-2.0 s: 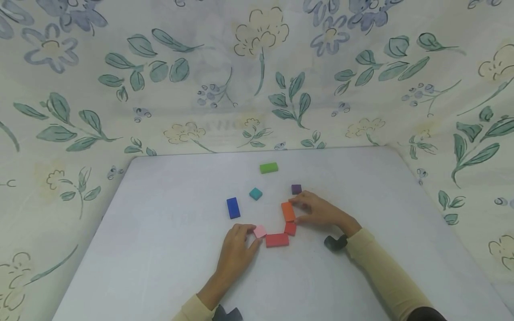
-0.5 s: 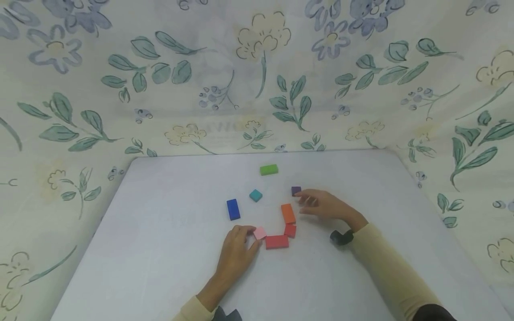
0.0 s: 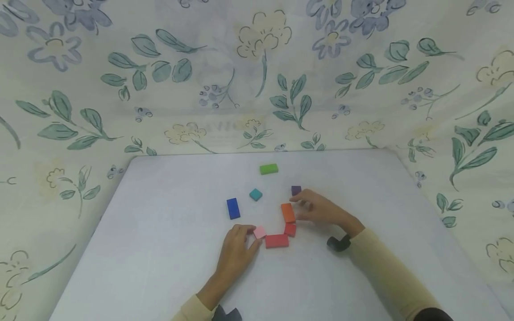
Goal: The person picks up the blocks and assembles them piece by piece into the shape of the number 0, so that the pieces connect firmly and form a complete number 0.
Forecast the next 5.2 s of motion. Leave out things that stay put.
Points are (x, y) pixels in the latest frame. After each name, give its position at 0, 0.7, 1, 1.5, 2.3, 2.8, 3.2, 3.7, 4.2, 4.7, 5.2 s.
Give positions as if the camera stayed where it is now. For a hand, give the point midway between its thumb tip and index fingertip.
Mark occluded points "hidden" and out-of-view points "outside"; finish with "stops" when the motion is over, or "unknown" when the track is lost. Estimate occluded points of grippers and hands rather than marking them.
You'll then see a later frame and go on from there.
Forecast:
left hand: (246, 233) (245, 233) (245, 233) (245, 234) (244, 234) (244, 235) (244, 235) (244, 234) (243, 233) (243, 232) (230, 218)
right hand: (279, 209) (273, 219) stops

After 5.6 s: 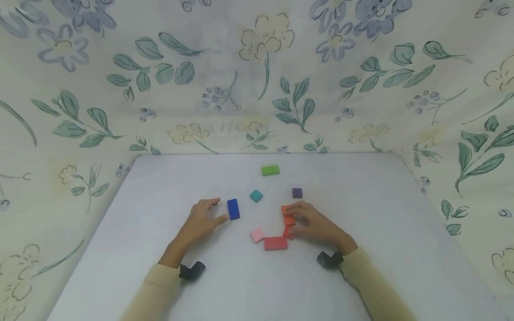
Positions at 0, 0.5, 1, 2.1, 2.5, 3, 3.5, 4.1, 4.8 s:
blue rectangular block: (233, 210) (233, 210) (234, 210) (253, 216) stops
left hand: (212, 206) (217, 209) (219, 210) (237, 215) stops

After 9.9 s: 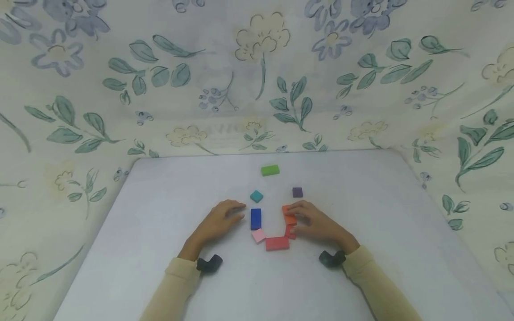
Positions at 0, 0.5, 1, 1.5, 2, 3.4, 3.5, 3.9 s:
left hand: (232, 210) (232, 197) (243, 196) (245, 197) (244, 200) stops

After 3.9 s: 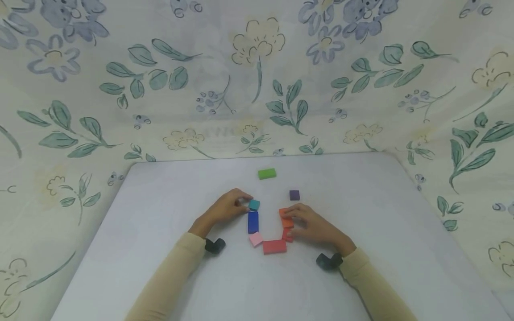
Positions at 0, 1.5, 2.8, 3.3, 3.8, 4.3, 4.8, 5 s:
left hand: (238, 203) (240, 204) (239, 203) (236, 205) (242, 214) (244, 218) (246, 221) (247, 222)

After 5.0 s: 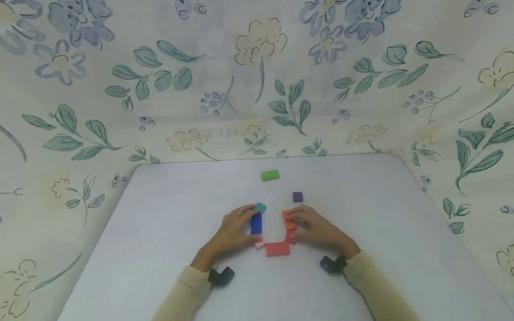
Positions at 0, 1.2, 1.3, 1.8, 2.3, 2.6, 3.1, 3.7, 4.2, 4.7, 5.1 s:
right hand: (274, 226) (272, 224) (272, 224) (273, 224) (273, 224) (274, 220) (287, 198) (285, 195) (283, 194) stops

